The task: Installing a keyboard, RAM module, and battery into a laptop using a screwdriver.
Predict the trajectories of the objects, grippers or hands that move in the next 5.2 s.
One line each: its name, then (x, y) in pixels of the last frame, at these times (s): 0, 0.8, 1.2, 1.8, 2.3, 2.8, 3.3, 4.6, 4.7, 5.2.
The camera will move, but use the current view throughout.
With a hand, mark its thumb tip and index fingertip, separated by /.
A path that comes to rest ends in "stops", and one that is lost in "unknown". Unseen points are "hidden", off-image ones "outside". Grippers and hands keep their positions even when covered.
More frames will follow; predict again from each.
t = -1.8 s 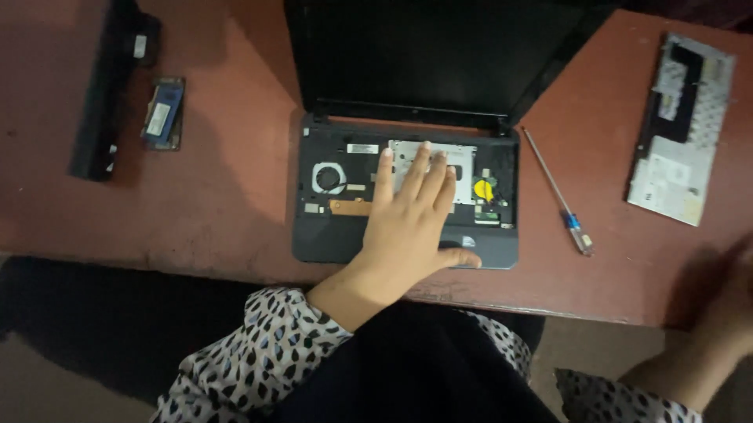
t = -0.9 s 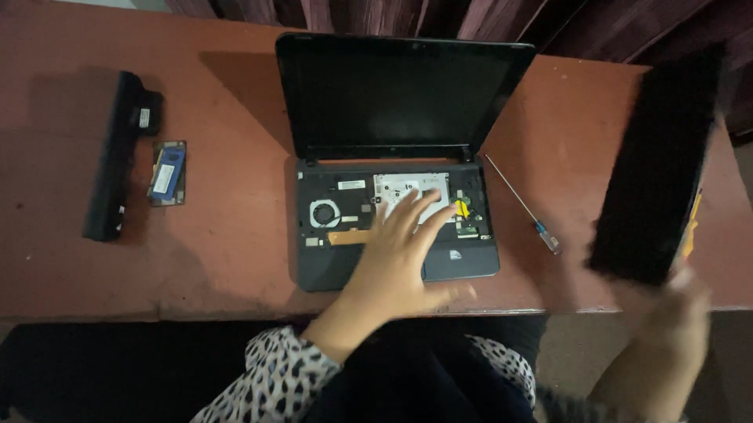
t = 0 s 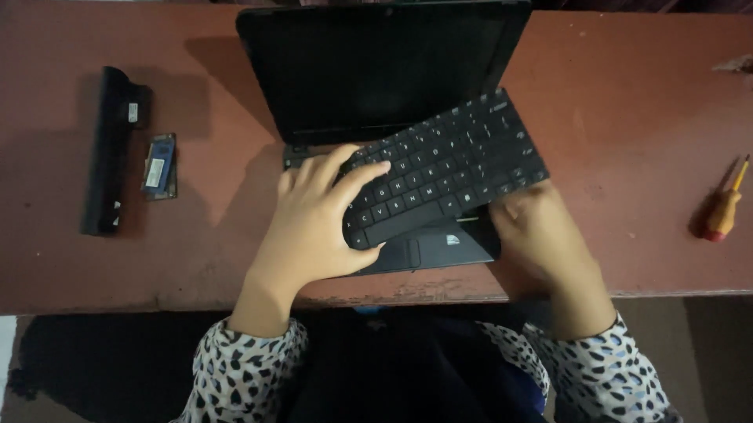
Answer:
black laptop keyboard: (435, 170) (417, 162) (421, 153) (425, 146) (433, 147) (433, 150) (438, 150) (423, 168) (409, 173) (423, 175)
left hand: (380, 247)/(386, 167) (414, 251)/(415, 163) (416, 251)/(418, 161) (412, 252)/(417, 164) (411, 253)/(416, 164) (411, 254)/(416, 165) (409, 255)/(414, 163) (395, 247)/(396, 162) (392, 251)/(398, 166) (391, 237)/(396, 160)
right hand: (496, 201)/(502, 219) (591, 206)/(567, 213) (571, 223)/(618, 258) (596, 202)/(605, 200) (583, 192)/(576, 204) (560, 181)/(549, 184) (573, 179)/(559, 183) (607, 214)/(611, 128) (630, 185)/(609, 112) (570, 159)/(584, 77)

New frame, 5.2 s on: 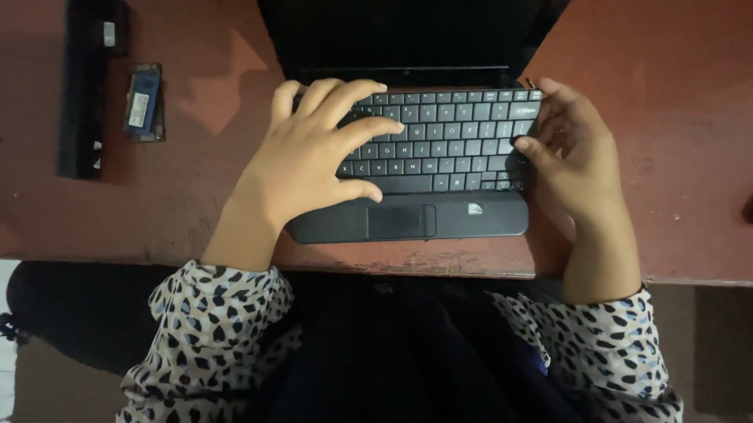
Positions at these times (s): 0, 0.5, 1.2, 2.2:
black laptop keyboard: (418, 143) (405, 148) (395, 151) (395, 151)
black HP mini laptop: (408, 103) (408, 103) (408, 103) (390, 148)
left hand: (377, 198)/(397, 127) (409, 196)/(378, 100) (398, 174)/(360, 100) (372, 187)/(346, 122)
right hand: (518, 143)/(541, 84) (495, 150)/(529, 93) (454, 166)/(476, 100) (509, 76)/(522, 83)

